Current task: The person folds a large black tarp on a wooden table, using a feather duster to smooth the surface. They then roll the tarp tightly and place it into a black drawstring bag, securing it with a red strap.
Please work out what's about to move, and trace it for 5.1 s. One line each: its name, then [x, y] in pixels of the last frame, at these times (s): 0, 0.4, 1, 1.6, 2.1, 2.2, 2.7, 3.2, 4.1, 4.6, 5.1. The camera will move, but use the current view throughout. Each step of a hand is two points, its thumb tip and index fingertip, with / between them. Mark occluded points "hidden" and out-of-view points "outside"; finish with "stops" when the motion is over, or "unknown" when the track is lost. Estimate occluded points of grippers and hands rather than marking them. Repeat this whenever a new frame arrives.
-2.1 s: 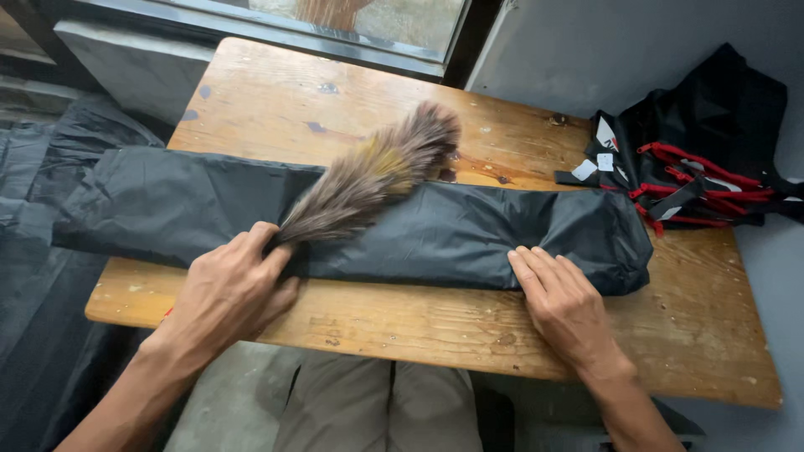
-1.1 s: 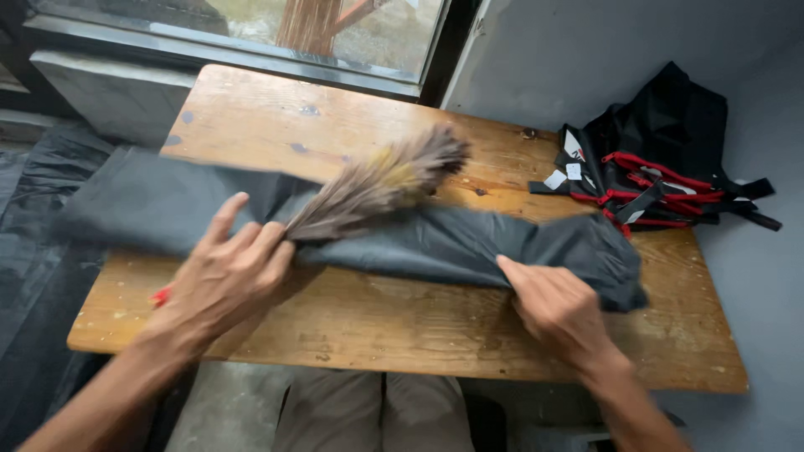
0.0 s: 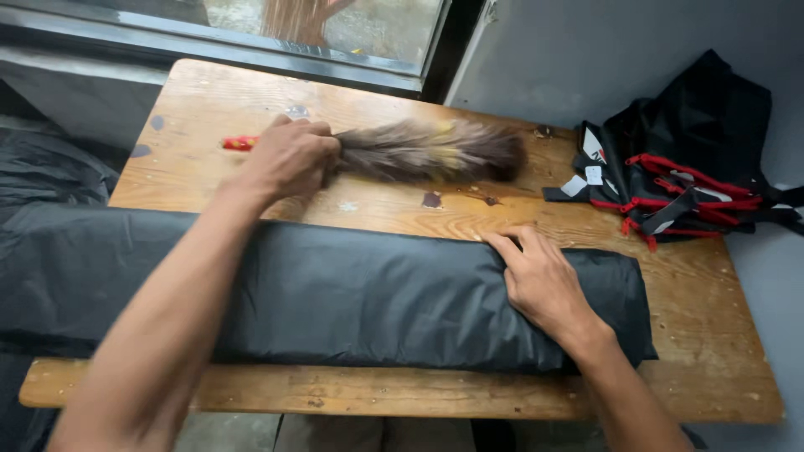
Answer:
left hand: [328, 167]/[326, 170] [323, 262]/[314, 218] [337, 369]/[316, 250] [378, 293]/[362, 247] [361, 301]/[363, 249] [369, 303]/[365, 248] [374, 296]/[365, 248] [377, 297]/[365, 248] [236, 280]/[213, 241] [103, 296]/[48, 256] [362, 272]/[320, 230]
right hand: [513, 265]/[485, 237] [464, 271]/[477, 234] [453, 278]/[470, 236] [457, 276]/[481, 242] [306, 301]/[369, 243] [326, 319]/[380, 250] [507, 290]/[534, 244] [561, 285]/[583, 250] [512, 278]/[539, 246] stops

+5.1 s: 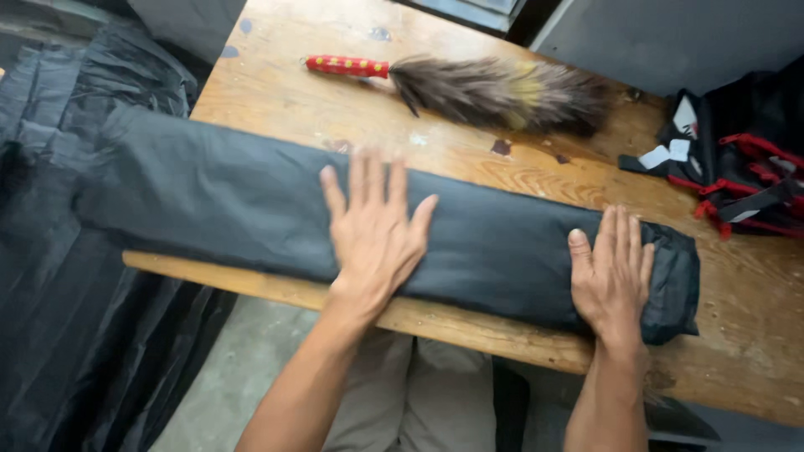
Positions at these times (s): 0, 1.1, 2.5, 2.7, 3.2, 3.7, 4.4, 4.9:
feather duster with red handle: [461, 89] [461, 89] [461, 89] [461, 89] [461, 89] [461, 89] [469, 94] [469, 135]
left hand: [433, 201]/[400, 153] [430, 211]/[401, 155] [213, 162]/[149, 125] [376, 178]/[372, 161] [413, 187]/[375, 144] [229, 153]/[165, 90] [382, 203]/[358, 149] [386, 205]/[359, 155]
right hand: [578, 236]/[613, 208] [521, 244]/[571, 209] [629, 260]/[679, 255] [628, 263]/[677, 257] [628, 263]/[680, 257] [622, 256]/[680, 248] [366, 70]/[392, 63] [416, 159]/[436, 141]

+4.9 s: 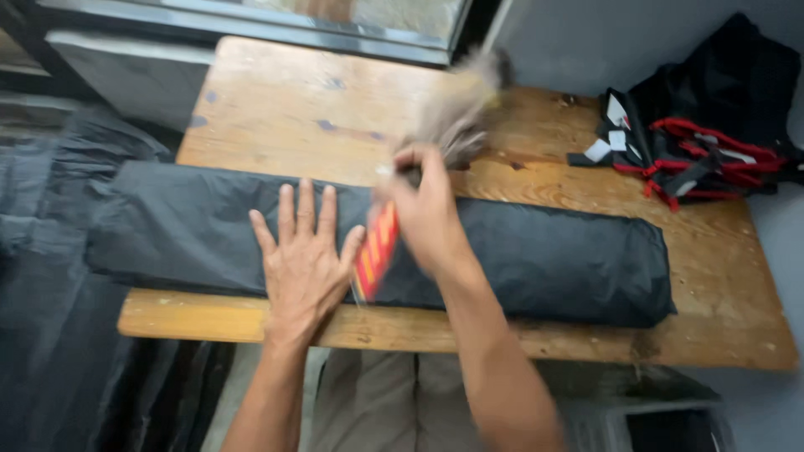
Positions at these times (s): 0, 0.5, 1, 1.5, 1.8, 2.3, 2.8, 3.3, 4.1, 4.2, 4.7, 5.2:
feather duster with red handle: [427, 157] [566, 298] [530, 319] [643, 322] [587, 294] [251, 282] [352, 169] [498, 139] [502, 146] stops
left hand: [363, 231]/[332, 190] [366, 235]/[334, 188] [369, 236]/[335, 189] [369, 235]/[335, 187] [444, 307]/[413, 249] [448, 320]/[411, 256] [442, 317]/[409, 255] [439, 311]/[411, 255] [223, 255]/[137, 238] [200, 262]/[114, 248] [522, 236]/[492, 175] [341, 224]/[291, 187]
right hand: [382, 185]/[396, 167] [578, 349]/[585, 306] [551, 386]/[543, 360] [648, 382]/[651, 354] [575, 366]/[591, 318] [271, 355]/[254, 299] [398, 241]/[369, 195] [485, 189]/[493, 160] [439, 242]/[459, 201] [440, 242]/[458, 201] [466, 244]/[475, 203] [438, 242]/[461, 200]

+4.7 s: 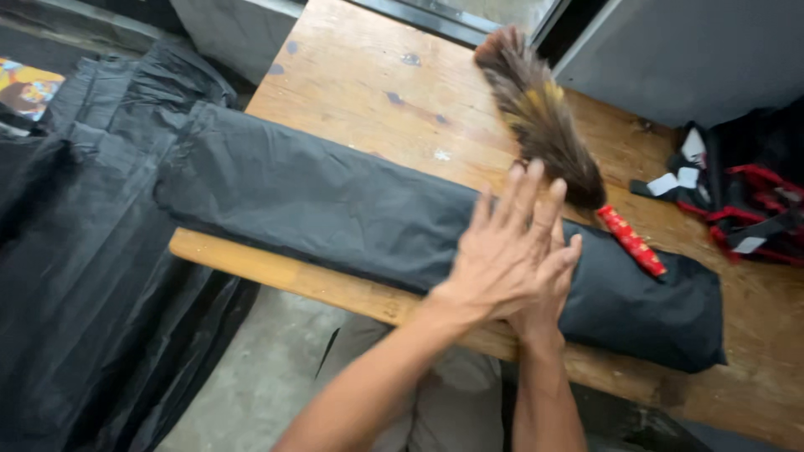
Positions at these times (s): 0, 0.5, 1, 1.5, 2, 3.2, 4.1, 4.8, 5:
feather duster with red handle: [563, 156] [563, 156] [563, 156] [563, 156] [563, 156] [569, 150] [606, 312] [628, 332] [730, 334]
left hand: [573, 253]/[559, 183] [392, 201]/[352, 154] [261, 173]/[196, 130] [391, 205]/[365, 152] [396, 207]/[367, 156] [482, 309]/[496, 251] stops
right hand: [509, 249]/[529, 210] [483, 240]/[515, 204] [483, 239]/[529, 202] [433, 240]/[488, 200] [613, 269]/[648, 248] [620, 196]/[600, 147] [629, 380]/[614, 322] [669, 396]/[648, 341] [767, 386]/[743, 338]

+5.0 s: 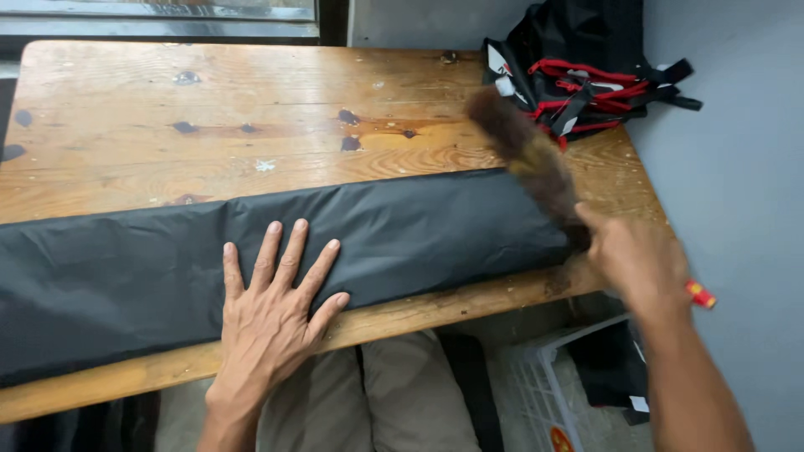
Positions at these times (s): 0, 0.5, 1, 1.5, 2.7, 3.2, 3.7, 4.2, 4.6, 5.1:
feather duster with red handle: [565, 211] [502, 254] [533, 254] [227, 278] [421, 92] [421, 92] [421, 92] [503, 70] [637, 115] [536, 197]
left hand: [345, 300]/[337, 242] [346, 299]/[338, 241] [343, 295]/[333, 236] [292, 277]/[250, 199] [340, 243]/[335, 220] [325, 227]/[299, 183] [346, 229]/[321, 184] [338, 234]/[312, 191] [358, 243]/[301, 189] [367, 256]/[317, 189]
right hand: [604, 240]/[578, 209] [550, 294]/[527, 258] [557, 325]/[560, 275] [316, 337]/[302, 323] [378, 159]/[377, 164] [380, 214]/[407, 166] [537, 176]/[555, 178] [561, 143]/[573, 127] [626, 191]/[647, 171] [272, 236]/[306, 171]

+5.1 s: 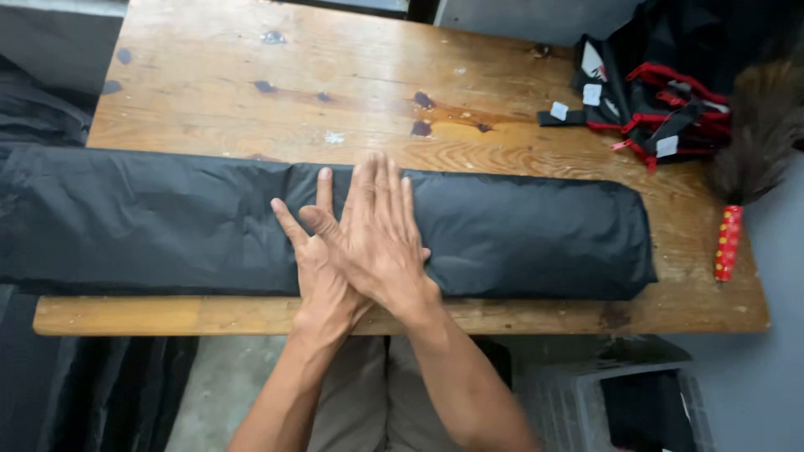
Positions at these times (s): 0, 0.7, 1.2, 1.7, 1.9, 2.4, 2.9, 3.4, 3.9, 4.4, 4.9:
left hand: [427, 256]/[392, 178] [439, 255]/[401, 180] [233, 201]/[191, 159] [136, 193]/[64, 162] [138, 193]/[67, 161] [140, 193]/[73, 163] [140, 193]/[79, 163] [549, 225]/[536, 152] [333, 186]/[275, 154] [112, 184]/[16, 199] [97, 198]/[66, 208]
right hand: [342, 217]/[386, 157] [546, 214]/[583, 179] [563, 216]/[601, 188] [559, 217]/[608, 191] [373, 197]/[413, 193] [336, 206]/[384, 167] [565, 222]/[603, 194] [569, 218]/[609, 194] [571, 219]/[608, 197] [569, 224]/[602, 203] [576, 238]/[635, 221]

